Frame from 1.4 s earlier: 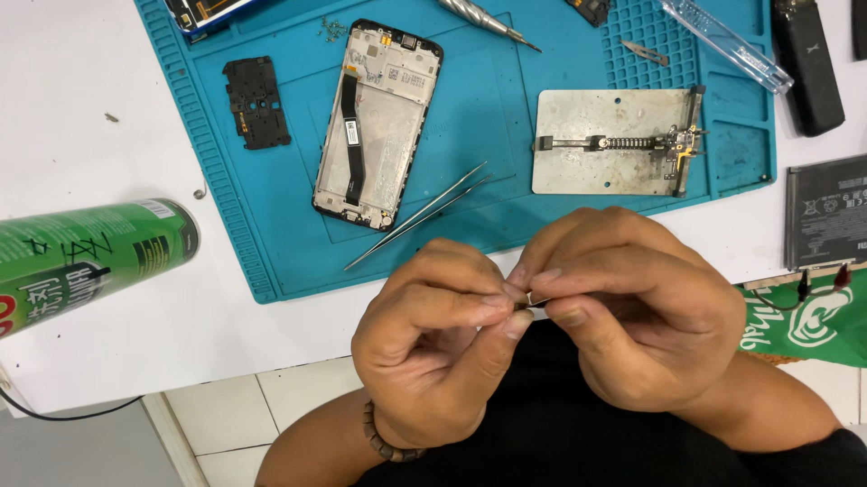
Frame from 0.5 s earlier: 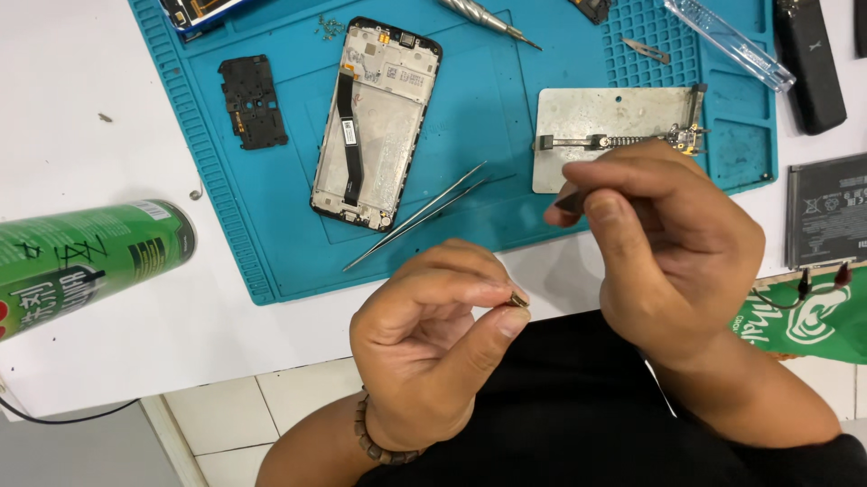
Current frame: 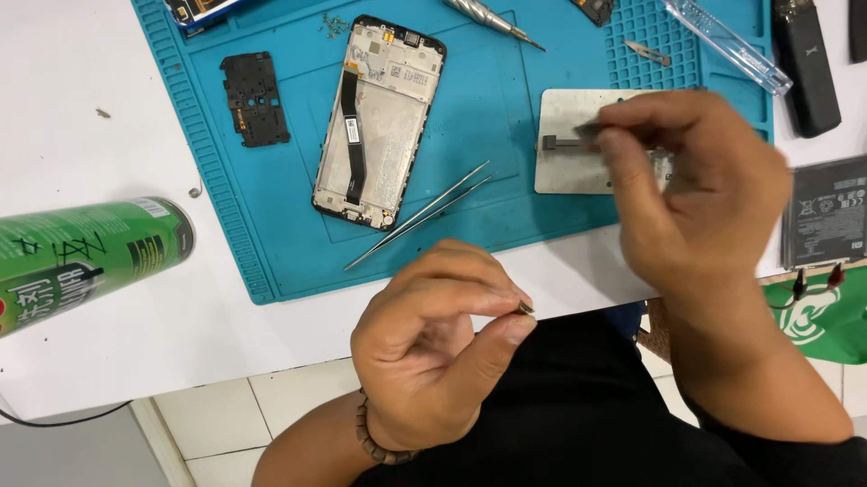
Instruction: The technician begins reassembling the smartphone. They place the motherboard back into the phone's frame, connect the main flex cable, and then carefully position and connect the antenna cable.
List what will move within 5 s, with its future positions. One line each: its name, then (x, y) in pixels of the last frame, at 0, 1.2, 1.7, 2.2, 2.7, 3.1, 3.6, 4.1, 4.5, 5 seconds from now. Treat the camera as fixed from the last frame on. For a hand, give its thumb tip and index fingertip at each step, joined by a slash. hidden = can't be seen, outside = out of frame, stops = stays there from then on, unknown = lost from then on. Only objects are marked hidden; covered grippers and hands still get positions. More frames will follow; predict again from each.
tiny metallic phone component: (526, 308) (498, 242) (504, 260) (510, 289) (512, 280) (517, 281) (511, 270) stops
metal opening pick: (589, 130) (566, 66) stops
small scalpel blade: (649, 54) (642, 41) (646, 43) (577, 271) (525, 287) (517, 272) (510, 257) stops
left hand: (525, 317)/(510, 305) (496, 248)/(486, 242) (505, 269)/(491, 253) (504, 292)/(496, 283) (511, 290)/(501, 273) (515, 291)/(506, 275) (511, 281)/(502, 266) stops
right hand: (614, 122)/(612, 115) (668, 58)/(672, 52) (673, 60)/(671, 51) (590, 246)/(598, 241) (534, 274)/(535, 266) (533, 273)/(533, 265) (527, 267)/(528, 261) (530, 264)/(528, 259) stops

